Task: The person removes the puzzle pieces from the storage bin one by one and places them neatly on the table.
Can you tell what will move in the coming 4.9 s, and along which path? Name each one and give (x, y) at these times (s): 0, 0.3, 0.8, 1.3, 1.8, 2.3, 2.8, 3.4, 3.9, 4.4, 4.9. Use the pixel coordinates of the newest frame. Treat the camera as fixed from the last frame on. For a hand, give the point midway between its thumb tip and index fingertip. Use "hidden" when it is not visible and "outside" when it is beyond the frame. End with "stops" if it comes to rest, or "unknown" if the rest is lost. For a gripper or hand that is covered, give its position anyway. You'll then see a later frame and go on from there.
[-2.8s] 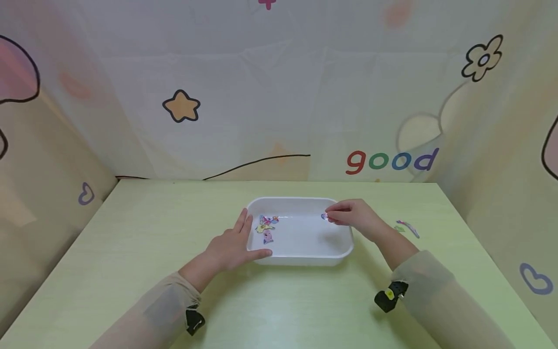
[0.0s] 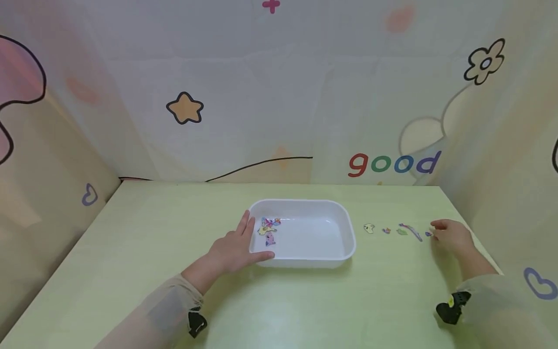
pink and purple triangular puzzle piece: (270, 239) (270, 239) (270, 239) (270, 239) (270, 239) (270, 239) (271, 243) (278, 231) (300, 225) (328, 225) (346, 229)
right hand: (423, 225) (390, 209) (343, 204) (310, 208) (284, 225) (278, 233) (275, 238) (282, 227) (305, 222) (331, 222) (347, 225)

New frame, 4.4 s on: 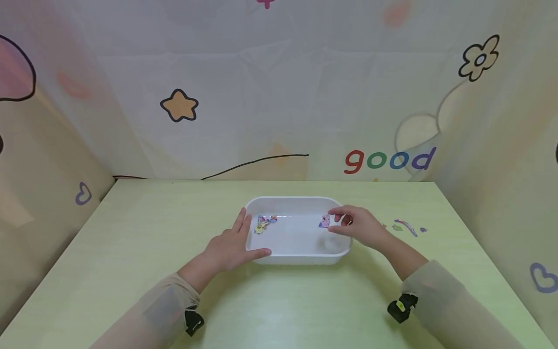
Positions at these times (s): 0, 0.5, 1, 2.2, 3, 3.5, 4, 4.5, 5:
pink and purple triangular puzzle piece: (324, 222) (342, 226) (355, 228) (367, 242) stops
right hand: (327, 220) (343, 222) (356, 224) (366, 235) (362, 227) (323, 216) (292, 210) (281, 214) (275, 226)

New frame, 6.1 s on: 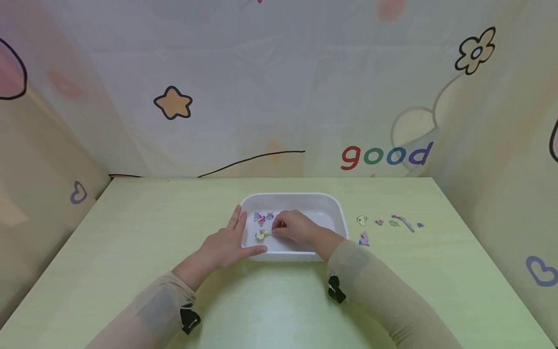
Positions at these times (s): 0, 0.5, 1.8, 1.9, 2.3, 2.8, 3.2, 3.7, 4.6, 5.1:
yellow puzzle piece with thin stem: (262, 235) (273, 220) (313, 219) (317, 219) (331, 222) (341, 225) (343, 229) (349, 229) (377, 232) (385, 237)
right hand: (277, 228) (285, 219) (325, 217) (329, 217) (343, 221) (352, 224) (355, 227) (360, 228) (388, 232) (393, 235)

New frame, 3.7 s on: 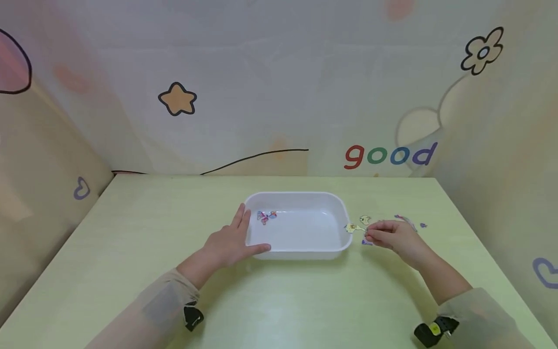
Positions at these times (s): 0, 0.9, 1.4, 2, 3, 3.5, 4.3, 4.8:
yellow puzzle piece with thin stem: (353, 228) (381, 232) (388, 236) (384, 240) stops
right hand: (364, 227) (391, 232) (396, 235) (388, 239) (319, 201) (289, 201) (277, 215) (280, 221)

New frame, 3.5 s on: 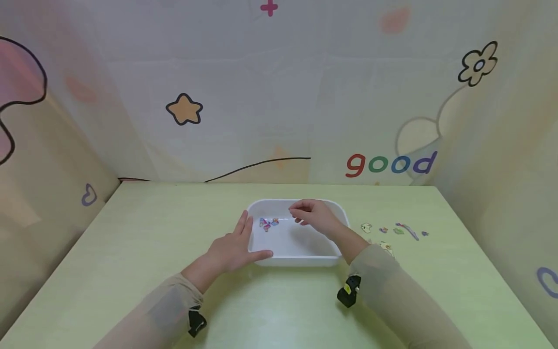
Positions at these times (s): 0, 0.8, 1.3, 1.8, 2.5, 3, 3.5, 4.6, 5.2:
round blue and pink puzzle piece: (275, 222) (275, 222) (282, 229) (282, 230) (301, 224) (324, 219) (352, 227) (403, 242) (405, 245)
right hand: (292, 208) (280, 221) (283, 228) (285, 224) (305, 220) (326, 214) (352, 220) (399, 235) (401, 233)

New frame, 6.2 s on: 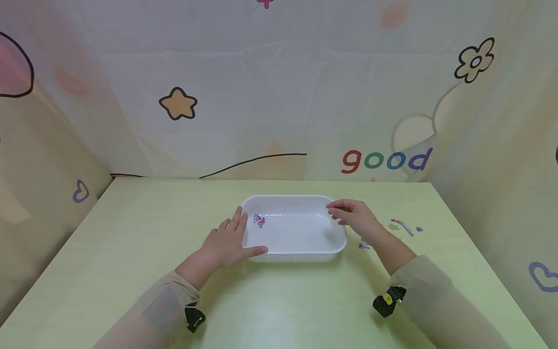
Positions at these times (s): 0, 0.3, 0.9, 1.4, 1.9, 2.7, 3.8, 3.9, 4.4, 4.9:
bright pink patterned puzzle piece: (261, 222) (261, 222) (261, 222) (261, 222) (261, 222) (257, 231) (280, 221) (285, 220) (305, 215) (325, 215)
right hand: (328, 207) (312, 205) (281, 204) (271, 216) (265, 223) (261, 232) (281, 217) (285, 216) (305, 211) (326, 210)

